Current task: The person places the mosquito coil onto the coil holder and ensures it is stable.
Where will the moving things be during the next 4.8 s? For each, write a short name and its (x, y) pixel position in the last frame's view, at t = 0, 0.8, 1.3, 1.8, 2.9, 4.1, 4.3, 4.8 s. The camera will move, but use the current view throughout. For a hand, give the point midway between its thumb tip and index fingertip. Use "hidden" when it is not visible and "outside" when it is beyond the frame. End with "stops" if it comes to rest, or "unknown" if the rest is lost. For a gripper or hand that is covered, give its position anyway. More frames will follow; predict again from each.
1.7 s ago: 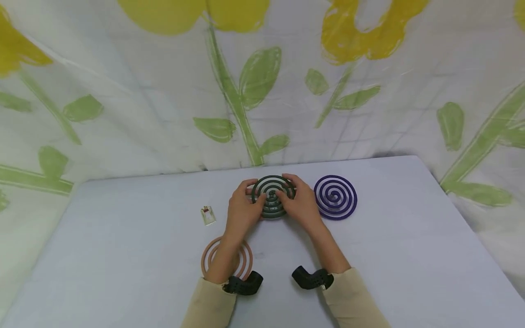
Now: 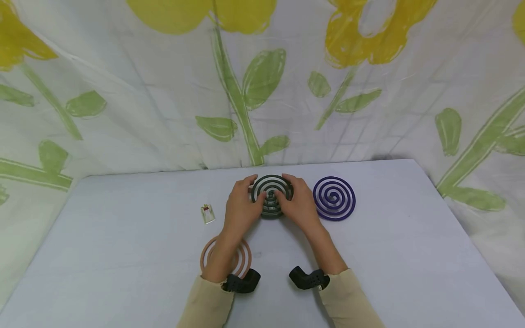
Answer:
left hand: (257, 184) (256, 194) (234, 220) (220, 245) (212, 266) (213, 262) (212, 260) (210, 257)
right hand: (276, 183) (265, 182) (245, 198) (234, 232) (232, 258) (234, 253) (232, 253) (231, 250)

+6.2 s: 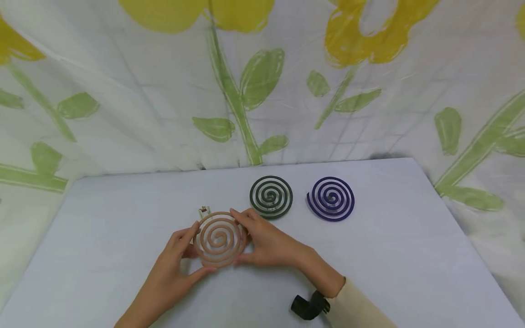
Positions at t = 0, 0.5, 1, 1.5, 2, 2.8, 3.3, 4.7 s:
light brown mosquito coil: (219, 239) (208, 228) (200, 214) (198, 206) (199, 207) (204, 207) stops
left hand: (205, 246) (190, 228) (188, 213) (180, 203) (180, 200) (185, 202) stops
right hand: (229, 236) (217, 224) (207, 197) (205, 191) (203, 192) (206, 192) stops

